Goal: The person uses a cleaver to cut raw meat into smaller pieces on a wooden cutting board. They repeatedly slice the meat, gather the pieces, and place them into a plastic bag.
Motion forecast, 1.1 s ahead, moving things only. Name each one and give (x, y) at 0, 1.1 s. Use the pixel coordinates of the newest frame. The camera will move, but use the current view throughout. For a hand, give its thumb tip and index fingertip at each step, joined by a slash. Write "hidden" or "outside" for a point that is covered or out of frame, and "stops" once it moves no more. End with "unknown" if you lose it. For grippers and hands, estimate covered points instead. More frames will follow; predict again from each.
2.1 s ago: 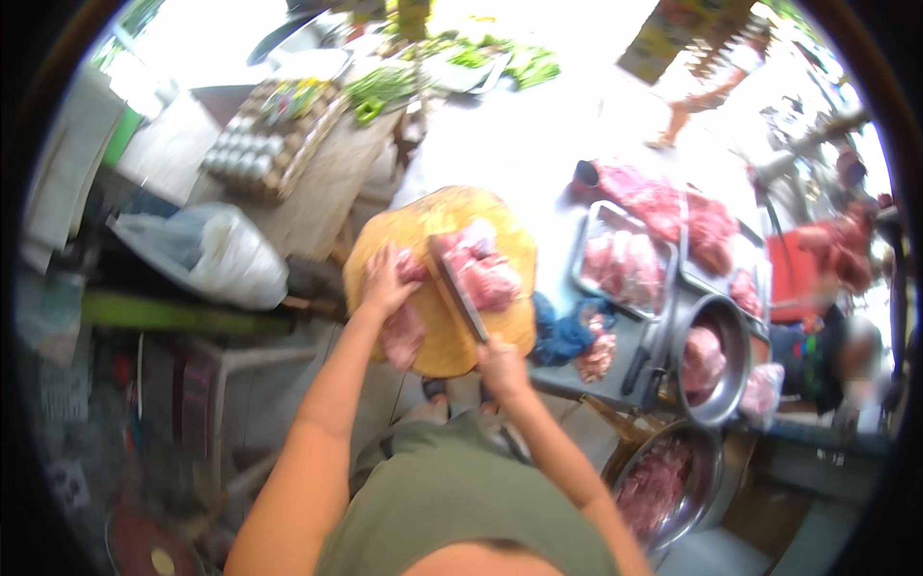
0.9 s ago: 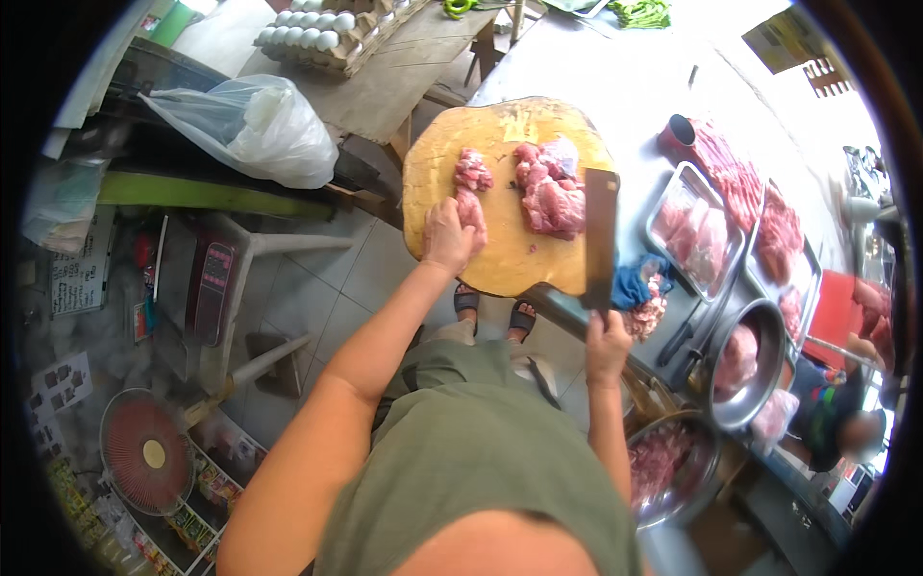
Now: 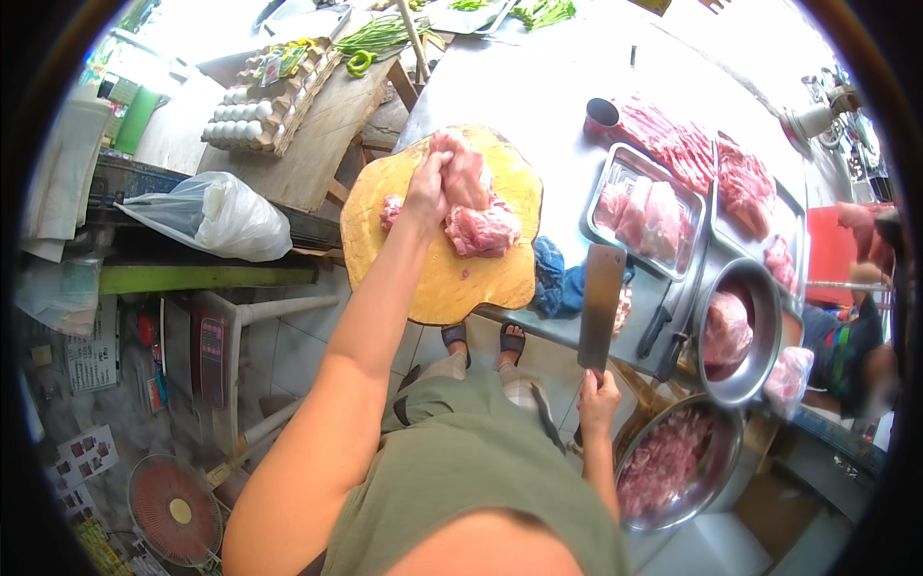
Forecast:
steel meat cleaver: (600, 308) (508, 286)
flat pale pink meat slice: (463, 170) (480, 151)
left hand: (447, 157)/(451, 142) (402, 186)/(402, 182)
right hand: (588, 370)/(586, 377) (539, 351)/(546, 352)

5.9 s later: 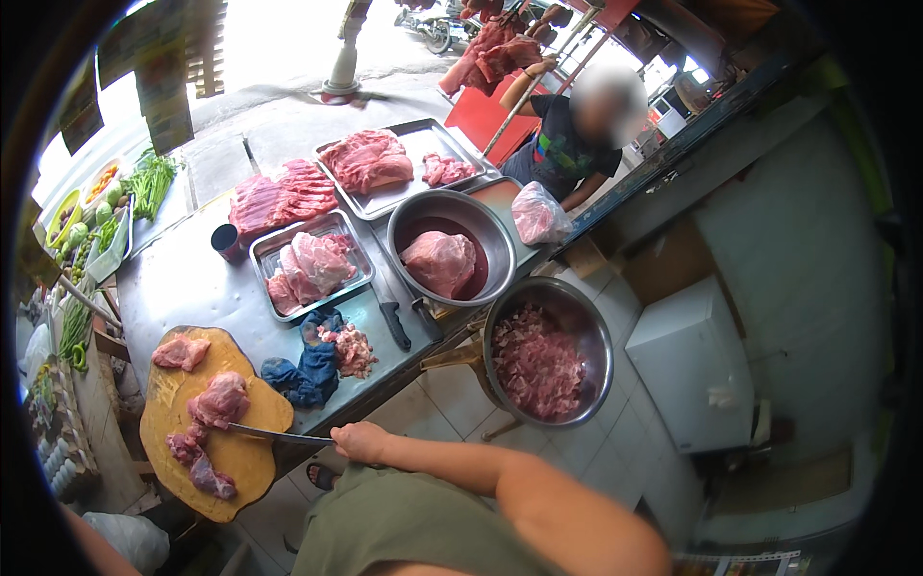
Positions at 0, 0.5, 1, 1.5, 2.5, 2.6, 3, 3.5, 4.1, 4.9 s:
steel meat cleaver: (277, 435) (280, 437) (280, 437) (290, 427) (205, 445) (211, 424) (197, 433) (220, 484) (224, 439) (210, 444)
dark red strip of meat: (208, 474) (208, 474) (208, 474) (208, 474) (176, 483) (178, 477) (210, 497) (210, 510) (215, 479) (225, 498)
large thick chunk of meat: (219, 400) (219, 400) (219, 400) (219, 400) (219, 400) (219, 402) (197, 421) stops
right hand: (337, 447)/(343, 440) (339, 448)/(345, 442) (341, 452)/(348, 447) (344, 437)/(352, 430) (249, 450)/(259, 442) (254, 433)/(266, 426) (246, 443)/(255, 438) (266, 473)/(271, 463) (271, 445)/(279, 437) (258, 450)/(268, 441)

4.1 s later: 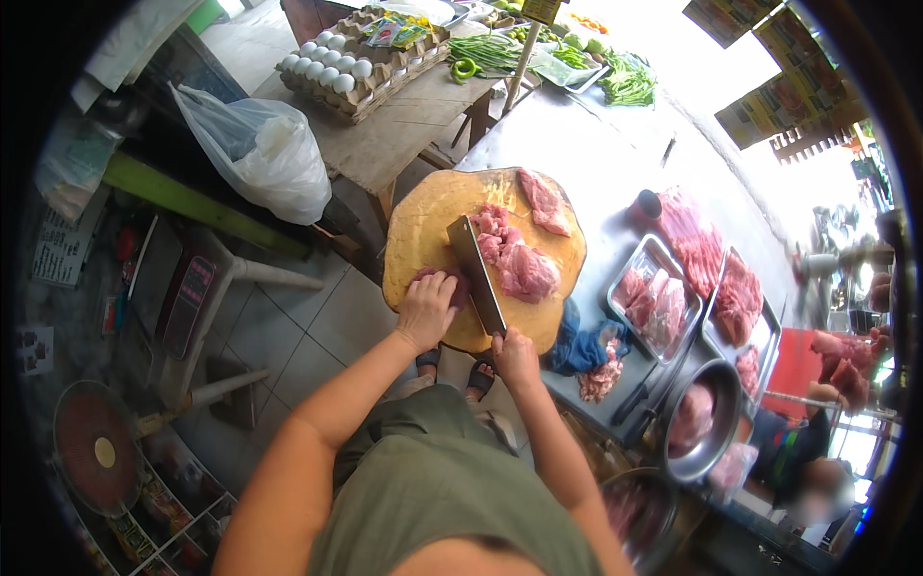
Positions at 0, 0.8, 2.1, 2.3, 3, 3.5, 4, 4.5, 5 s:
steel meat cleaver: (477, 276) (465, 262) (495, 282) (537, 276) (485, 287) (481, 283) (514, 274) (505, 264) (498, 264)
dark red strip of meat: (441, 285) (425, 302) (407, 284) (407, 284) (407, 284) (407, 284) (407, 284) (428, 300) (446, 258)
left hand: (448, 303)/(455, 278) (423, 299)/(434, 287) (463, 280)/(468, 261) (463, 270)/(478, 258) (452, 272)/(450, 265) (450, 277)/(450, 270) (465, 251)/(466, 236) (429, 296)/(421, 281) (438, 257)/(433, 250)
right hand: (496, 333)/(505, 338) (485, 320)/(497, 327) (507, 350)/(513, 354) (534, 352)/(536, 352) (499, 343)/(507, 343) (499, 339)/(506, 338) (523, 342)/(527, 350) (516, 320)/(519, 327) (514, 320)/(520, 326)

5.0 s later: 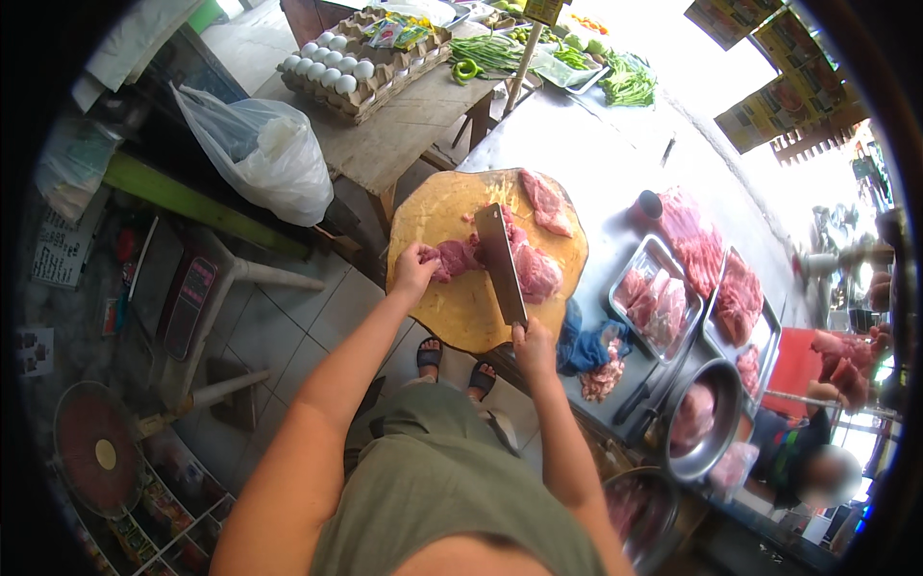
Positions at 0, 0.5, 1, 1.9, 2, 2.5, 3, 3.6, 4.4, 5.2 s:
steel meat cleaver: (500, 265) (461, 297) (449, 270) (450, 270) (452, 285) (504, 280) (465, 288) (464, 293) (476, 351) (498, 263)
dark red strip of meat: (448, 259) (446, 262) (447, 263) (467, 244) (467, 244) (467, 244) (467, 244) (467, 244) (479, 242) (438, 256)
left hand: (440, 258)/(436, 251) (435, 274)/(429, 263) (430, 283)/(427, 272) (430, 288)/(429, 283) (434, 287)/(433, 281) (449, 275)/(453, 259) (434, 276)/(435, 269) (433, 283)/(432, 266) (468, 258)/(469, 242) (430, 261)/(423, 242)
right hand: (517, 320)/(523, 326) (485, 358)/(493, 364) (474, 329)/(484, 333) (473, 339)/(480, 344) (475, 342)/(484, 350) (512, 348)/(514, 353) (485, 345)/(494, 353) (489, 344)/(498, 350) (511, 404)/(520, 406) (511, 317)/(518, 325)

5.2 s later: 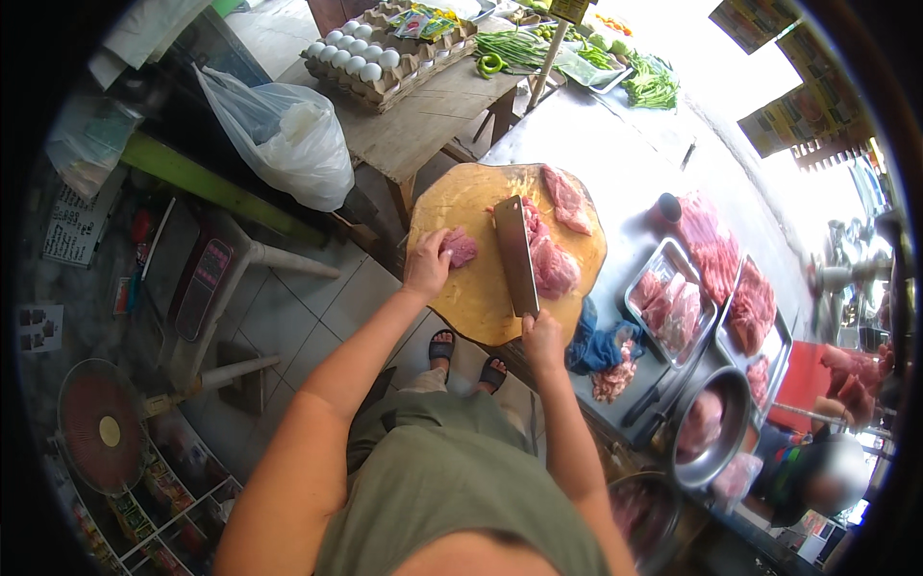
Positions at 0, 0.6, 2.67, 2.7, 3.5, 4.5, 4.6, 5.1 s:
steel meat cleaver: (516, 258) (516, 236) (508, 261) (514, 257) (497, 229) (548, 312) (545, 314) (507, 269)
dark red strip of meat: (457, 248) (467, 251) (458, 259) (462, 258) (458, 259) (478, 266) (475, 258) (464, 256)
left hand: (449, 252)/(442, 232) (467, 254)/(467, 234) (442, 273)/(446, 262) (440, 271)/(445, 260) (436, 273)/(437, 265) (462, 273)/(488, 255) (467, 265)/(477, 243) (452, 255)/(448, 241)
right hand: (527, 312)/(534, 320) (523, 308)/(526, 311) (508, 327)/(506, 338) (512, 327)/(509, 338) (497, 315)/(502, 318) (542, 373)/(541, 380) (539, 375)/(539, 382) (517, 338)/(523, 341)

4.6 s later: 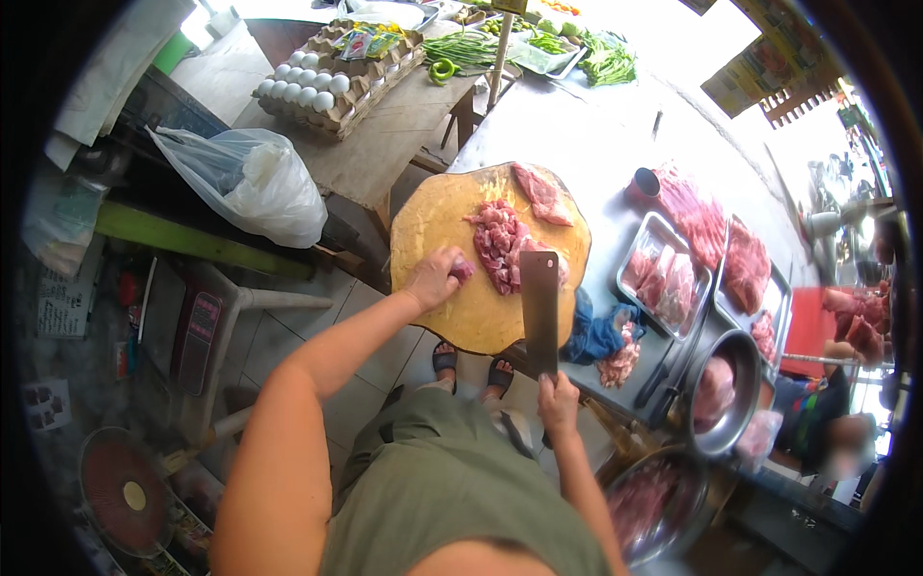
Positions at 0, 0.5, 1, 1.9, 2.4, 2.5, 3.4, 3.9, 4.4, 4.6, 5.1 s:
steel meat cleaver: (539, 312) (493, 275) (499, 296) (516, 300) (514, 262) (531, 254) (503, 292) (535, 246) (522, 244) (496, 239) (508, 221)
dark red strip of meat: (460, 269) (449, 269) (445, 259) (423, 280) (441, 277) (443, 273) (450, 260) (460, 265) (460, 261) (460, 260) (452, 267)
left hand: (454, 277)/(459, 254) (436, 270)/(431, 257) (436, 253)/(431, 246) (477, 274)/(478, 257) (467, 280)/(459, 268) (469, 294)/(462, 279) (450, 267)/(452, 250) (453, 285)/(453, 268) (449, 278)/(452, 269) (452, 279)/(455, 269) (441, 279)/(443, 271)
right hand: (543, 374)/(544, 380) (515, 342)/(521, 344) (519, 357)/(526, 360) (528, 365)/(535, 369) (527, 346)/(530, 346) (529, 341)/(533, 342) (521, 348)/(530, 353) (520, 334)/(522, 337) (526, 325)/(529, 328) (504, 317)/(508, 321) (509, 313)/(514, 319)

